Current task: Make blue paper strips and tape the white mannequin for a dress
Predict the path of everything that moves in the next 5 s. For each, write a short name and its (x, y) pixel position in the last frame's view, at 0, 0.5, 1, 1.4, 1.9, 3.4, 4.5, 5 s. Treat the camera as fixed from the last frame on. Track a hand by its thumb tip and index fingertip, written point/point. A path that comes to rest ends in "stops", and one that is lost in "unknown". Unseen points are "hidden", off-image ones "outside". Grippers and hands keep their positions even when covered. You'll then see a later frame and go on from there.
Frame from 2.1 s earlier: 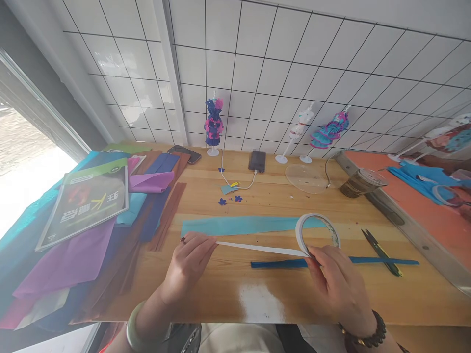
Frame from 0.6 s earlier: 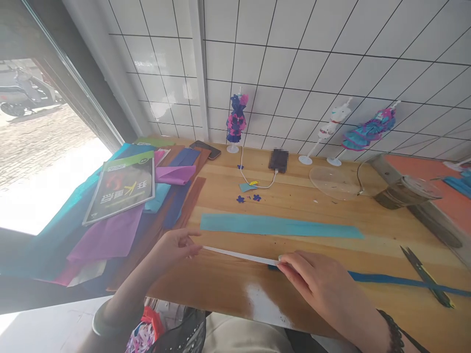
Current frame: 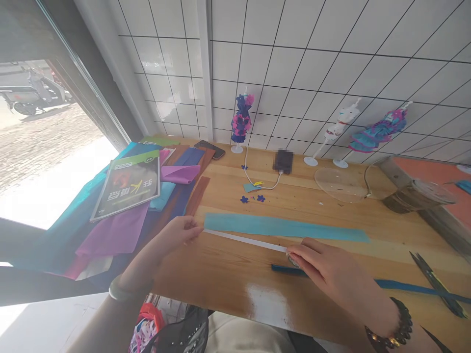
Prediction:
white tape roll: (294, 259) (302, 250) (304, 252) (304, 252) (303, 253) (301, 252) (306, 247) (316, 246)
left hand: (205, 228)/(197, 236) (205, 223)/(196, 230) (205, 224)/(194, 229) (204, 225)/(194, 229) (204, 225)/(195, 229) (200, 226)/(198, 229) (224, 242)/(227, 228) (224, 246)/(241, 228)
right hand: (297, 257)/(290, 257) (294, 242)/(286, 245) (289, 239)/(282, 242) (287, 234)/(280, 239) (285, 235)/(278, 239) (283, 236)/(278, 238) (289, 229)/(288, 235) (297, 229)/(300, 235)

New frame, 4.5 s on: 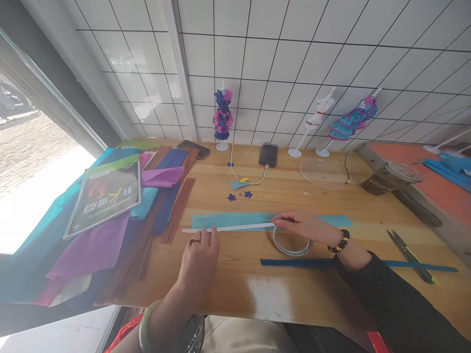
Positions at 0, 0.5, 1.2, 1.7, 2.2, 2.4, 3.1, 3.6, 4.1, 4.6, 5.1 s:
white tape roll: (292, 239) (301, 237) (302, 244) (301, 242) (300, 243) (300, 244) (299, 243) (298, 242) (295, 242) stops
left hand: (213, 244)/(215, 229) (213, 248)/(229, 227) (214, 246)/(232, 228) (213, 246)/(233, 228) (213, 244)/(233, 227) (214, 244)/(233, 227) (214, 246)/(233, 229) (214, 245)/(232, 228) (232, 240)/(235, 228) (272, 239)/(276, 231) (270, 237)/(277, 226)
right hand: (275, 223)/(275, 229) (283, 222)/(287, 227) (285, 224)/(289, 228) (284, 225)/(289, 231) (284, 226)/(289, 231) (283, 227)/(289, 231) (283, 226)/(287, 231) (282, 227)/(287, 230) (282, 226)/(286, 230) (282, 226)/(286, 229) (285, 225)/(289, 233)

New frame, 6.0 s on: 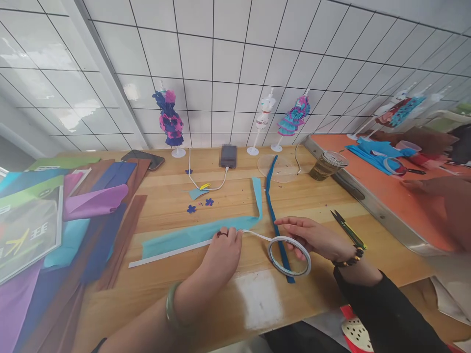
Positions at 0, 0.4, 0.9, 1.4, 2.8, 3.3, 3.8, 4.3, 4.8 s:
white tape roll: (289, 256) (286, 255) (295, 262) (255, 262) (247, 269) stops
narrow dark blue paper strip: (272, 214) (283, 209) (286, 197) stops
right hand: (283, 226)/(275, 225) (280, 228)/(284, 216) (298, 239)/(285, 233) (254, 283)/(240, 269) (276, 215)/(273, 205) (293, 217)/(291, 208) (304, 206)/(303, 198) (302, 208)/(303, 198) (260, 277)/(260, 263)

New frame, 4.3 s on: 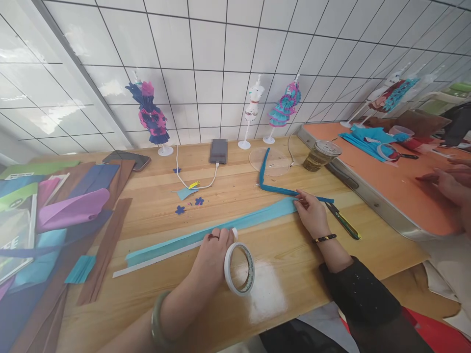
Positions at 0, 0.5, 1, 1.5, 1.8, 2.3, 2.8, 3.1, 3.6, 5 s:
white tape roll: (239, 269) (239, 268) (263, 241) (290, 217) (293, 213) (294, 214) (295, 218) (295, 224) (293, 219) (307, 202)
wide light blue paper strip: (224, 225) (224, 225) (224, 225) (224, 225) (224, 225) (224, 225) (256, 213) (268, 213) (266, 210) (224, 224)
left hand: (224, 253)/(232, 233) (226, 249)/(232, 235) (223, 248)/(233, 230) (224, 249)/(232, 230) (223, 249)/(232, 231) (224, 246)/(236, 229) (242, 220)/(250, 214) (267, 211)/(264, 207) (270, 204)/(266, 206) (248, 241)/(261, 238)
right hand: (296, 202)/(296, 191) (250, 279)/(250, 264) (271, 253)/(270, 256) (285, 219)/(284, 221) (289, 215)/(288, 218) (292, 217)/(289, 217) (298, 224)/(292, 219) (300, 233)/(293, 226) (298, 223)/(295, 219) (305, 202)/(307, 201)

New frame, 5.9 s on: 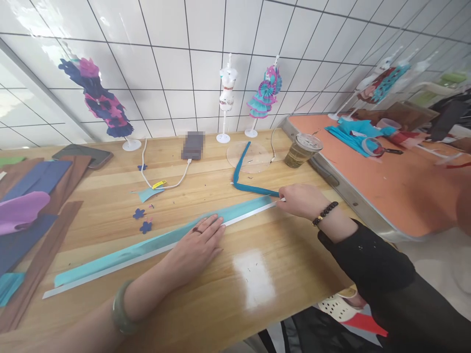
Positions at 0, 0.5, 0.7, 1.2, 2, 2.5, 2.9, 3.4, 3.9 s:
white tape roll: (286, 200) (294, 208) stops
left hand: (220, 248)/(226, 230) (236, 245)/(238, 225) (238, 244)/(239, 224) (238, 244)/(239, 224) (166, 267)/(174, 248) (214, 251)/(217, 230) (240, 243)/(242, 219) (262, 227)/(261, 208) (276, 221)/(272, 202)

